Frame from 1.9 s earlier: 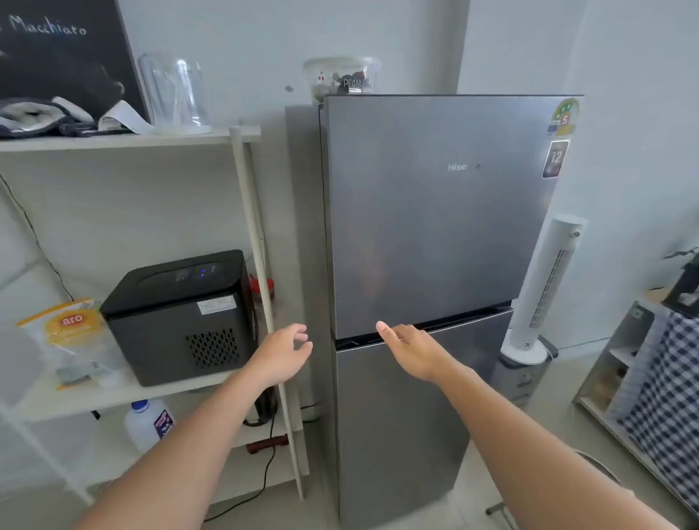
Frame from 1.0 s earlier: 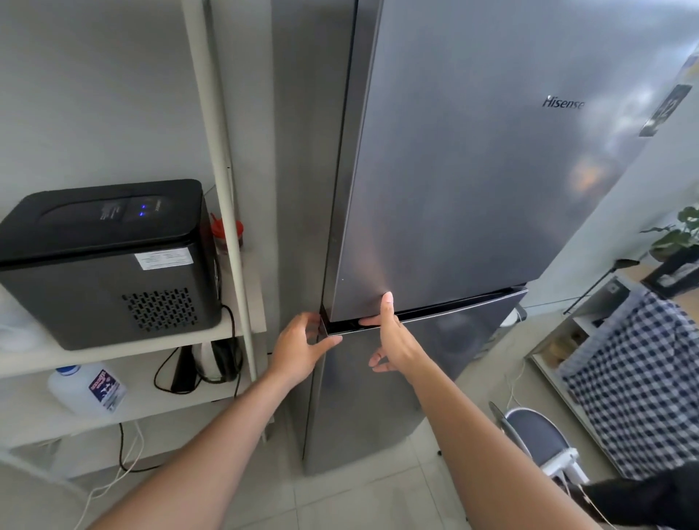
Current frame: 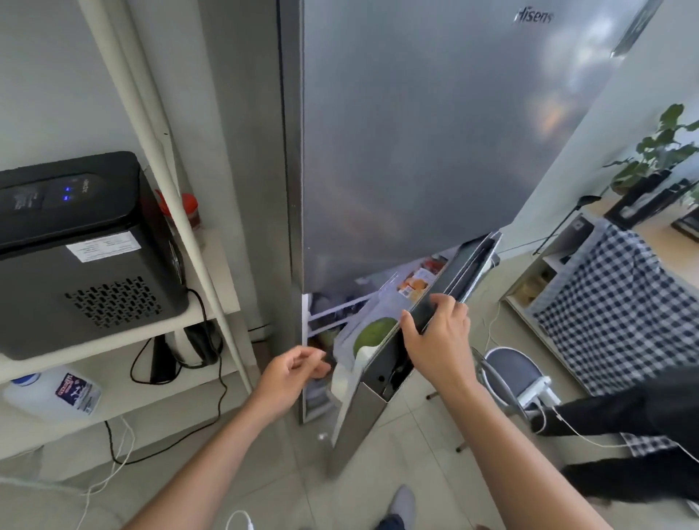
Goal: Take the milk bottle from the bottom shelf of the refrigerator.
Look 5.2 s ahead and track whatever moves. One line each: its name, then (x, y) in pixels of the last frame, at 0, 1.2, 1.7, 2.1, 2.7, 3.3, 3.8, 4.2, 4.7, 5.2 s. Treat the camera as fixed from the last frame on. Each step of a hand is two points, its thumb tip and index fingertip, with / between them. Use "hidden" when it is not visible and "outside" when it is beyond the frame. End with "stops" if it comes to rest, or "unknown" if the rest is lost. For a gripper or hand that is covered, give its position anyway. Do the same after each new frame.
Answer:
grey lower refrigerator door: (399, 344) (485, 390) (485, 386) (486, 384) (491, 382) (490, 379) (479, 376) (462, 371) (399, 358) (362, 349)
white plastic milk bottle: hidden hidden (421, 415) (419, 416) (416, 411) (403, 389) (369, 383) (338, 388) (289, 389) (258, 394)
blue bottle cap: hidden hidden (427, 402) (407, 392) (415, 387) (404, 357) (379, 346) (346, 349) (294, 345) (260, 350)
left hand: (318, 355)/(324, 358) (439, 445)/(427, 446) (434, 428)/(421, 429) (412, 426)/(410, 396) (421, 378)/(421, 386) (405, 350)/(398, 349) (377, 336)/(374, 336) (342, 338)/(341, 340) (290, 335)/(289, 363) (250, 338)/(247, 367)
right hand: (405, 312)/(428, 302) (528, 367)/(544, 329) (522, 366)/(542, 327) (522, 363)/(541, 325) (515, 361)/(537, 324) (519, 363)/(538, 326) (493, 356)/(528, 323) (452, 335)/(494, 310) (407, 320)/(430, 291) (364, 325)/(389, 284)

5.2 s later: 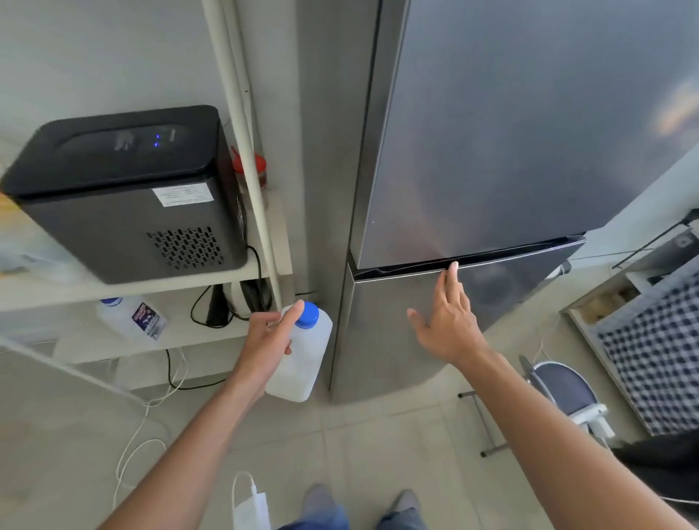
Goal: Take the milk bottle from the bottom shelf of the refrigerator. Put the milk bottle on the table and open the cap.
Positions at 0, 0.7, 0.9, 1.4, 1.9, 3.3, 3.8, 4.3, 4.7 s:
grey lower refrigerator door: (410, 333) (472, 312) (472, 312) (472, 312) hidden hidden hidden hidden hidden
white plastic milk bottle: (299, 355) (305, 350) (301, 358) (256, 450) outside hidden hidden hidden hidden
blue bottle cap: (306, 315) (292, 307) (279, 318) (209, 425) outside hidden hidden hidden hidden
left hand: (298, 302)/(291, 328) (280, 296)/(275, 317) (267, 307)/(264, 330) (190, 436)/(201, 455) outside unknown
right hand: (412, 309)/(445, 271) (321, 375)/(323, 322) (313, 388)/(311, 332) (285, 473)/(255, 405) outside unknown

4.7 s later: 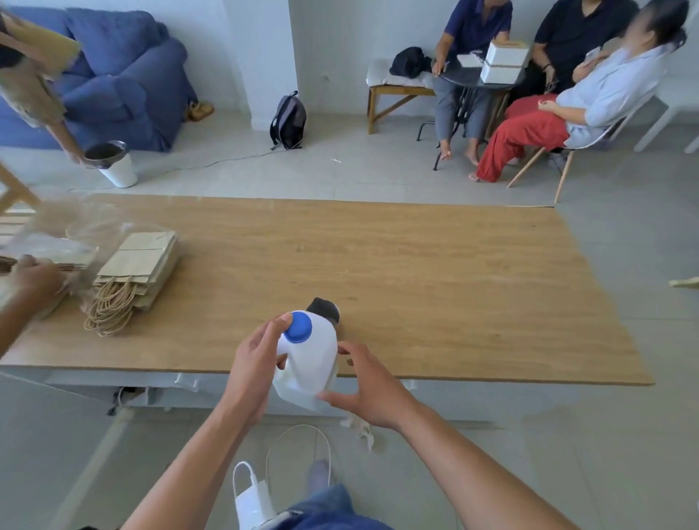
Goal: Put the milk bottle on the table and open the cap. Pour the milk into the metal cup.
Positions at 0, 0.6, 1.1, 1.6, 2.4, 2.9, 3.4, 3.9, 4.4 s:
white plastic milk bottle: (306, 361) (268, 317) (274, 309) (287, 302) (307, 309) (311, 315) (313, 311) (323, 303) (324, 302)
blue bottle cap: (297, 326) (257, 293) (265, 288) (282, 280) (303, 279) (309, 285) (310, 280) (412, 280) (418, 332)
metal cup with spout: (323, 314) (323, 322) (326, 323) (374, 318) (375, 309) (375, 302) stops
left hand: (284, 321)/(300, 327) (245, 284)/(257, 280) (253, 281)/(261, 273) (269, 273)/(274, 269) (290, 294)/(289, 279) (298, 297)/(298, 285) (296, 288)/(302, 273) (304, 283)/(302, 272) (306, 283)/(309, 272)
right hand: (319, 394)/(336, 343) (315, 329)/(328, 303) (313, 329)/(338, 297) (362, 321)/(388, 294) (317, 265)/(338, 267) (295, 287)/(318, 278) (318, 289)/(307, 264) (408, 287)/(417, 272) (413, 337)/(423, 330)

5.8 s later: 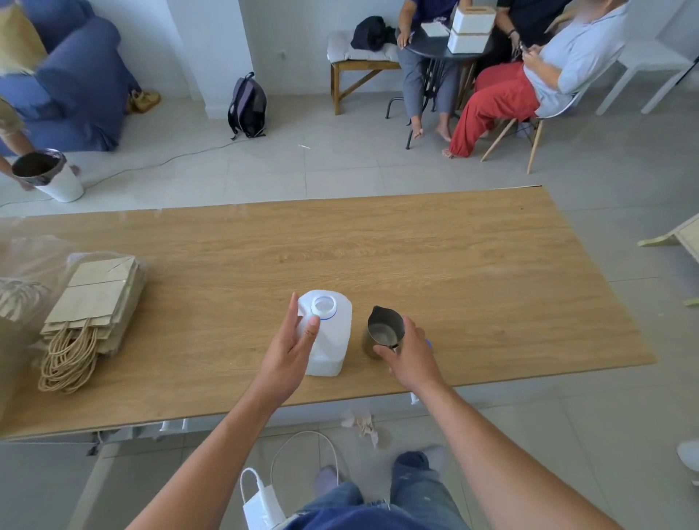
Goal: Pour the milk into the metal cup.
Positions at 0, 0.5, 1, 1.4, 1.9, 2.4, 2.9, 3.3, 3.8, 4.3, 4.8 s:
white plastic milk bottle: (324, 333) (323, 349) (314, 352) (307, 344) (304, 341) (301, 339) stops
left hand: (318, 315)/(294, 288) (349, 330)/(323, 289) (358, 332)/(351, 304) (363, 338)/(360, 308) (361, 337)/(358, 312) (361, 338)/(356, 312) (361, 340)/(351, 320) stops

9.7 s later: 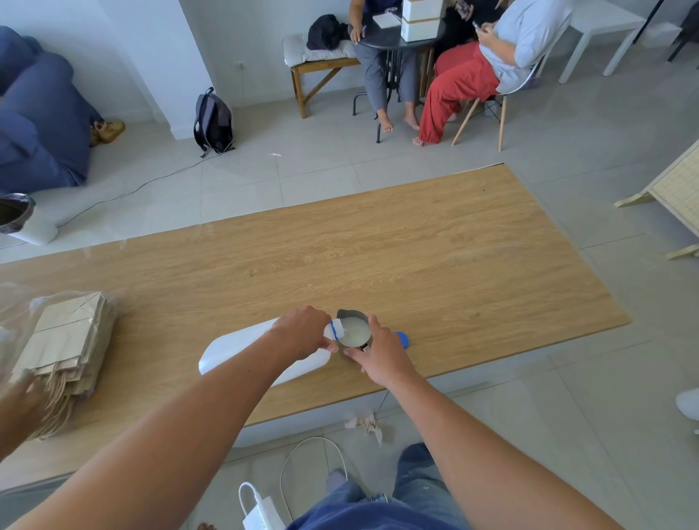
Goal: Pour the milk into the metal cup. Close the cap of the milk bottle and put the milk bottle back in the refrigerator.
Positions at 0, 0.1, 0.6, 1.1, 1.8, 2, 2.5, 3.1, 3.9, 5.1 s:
white plastic milk bottle: (269, 350) (268, 350) (269, 346) (269, 350) (288, 359) (283, 348) (277, 347) (278, 347) (278, 346) (273, 351)
blue bottle cap: (402, 340) (402, 340) (402, 340) (402, 340) (402, 340) (402, 340) (402, 340) (394, 342) (327, 286) (264, 320)
left hand: (334, 343)/(321, 324) (334, 344)/(320, 325) (336, 342)/(323, 320) (335, 342)/(325, 319) (319, 334)/(316, 308) (296, 324)/(290, 295) (276, 343)/(248, 307) (279, 343)/(252, 312) (278, 342)/(252, 311) (271, 336)/(270, 297)
right hand: (345, 347)/(373, 312) (345, 347)/(373, 312) (345, 347)/(373, 313) (345, 346)/(373, 312) (346, 346)/(371, 314) (347, 345)/(374, 313) (337, 342)/(366, 322) (390, 346)/(395, 330) (323, 286)/(332, 284) (289, 310)/(249, 319)

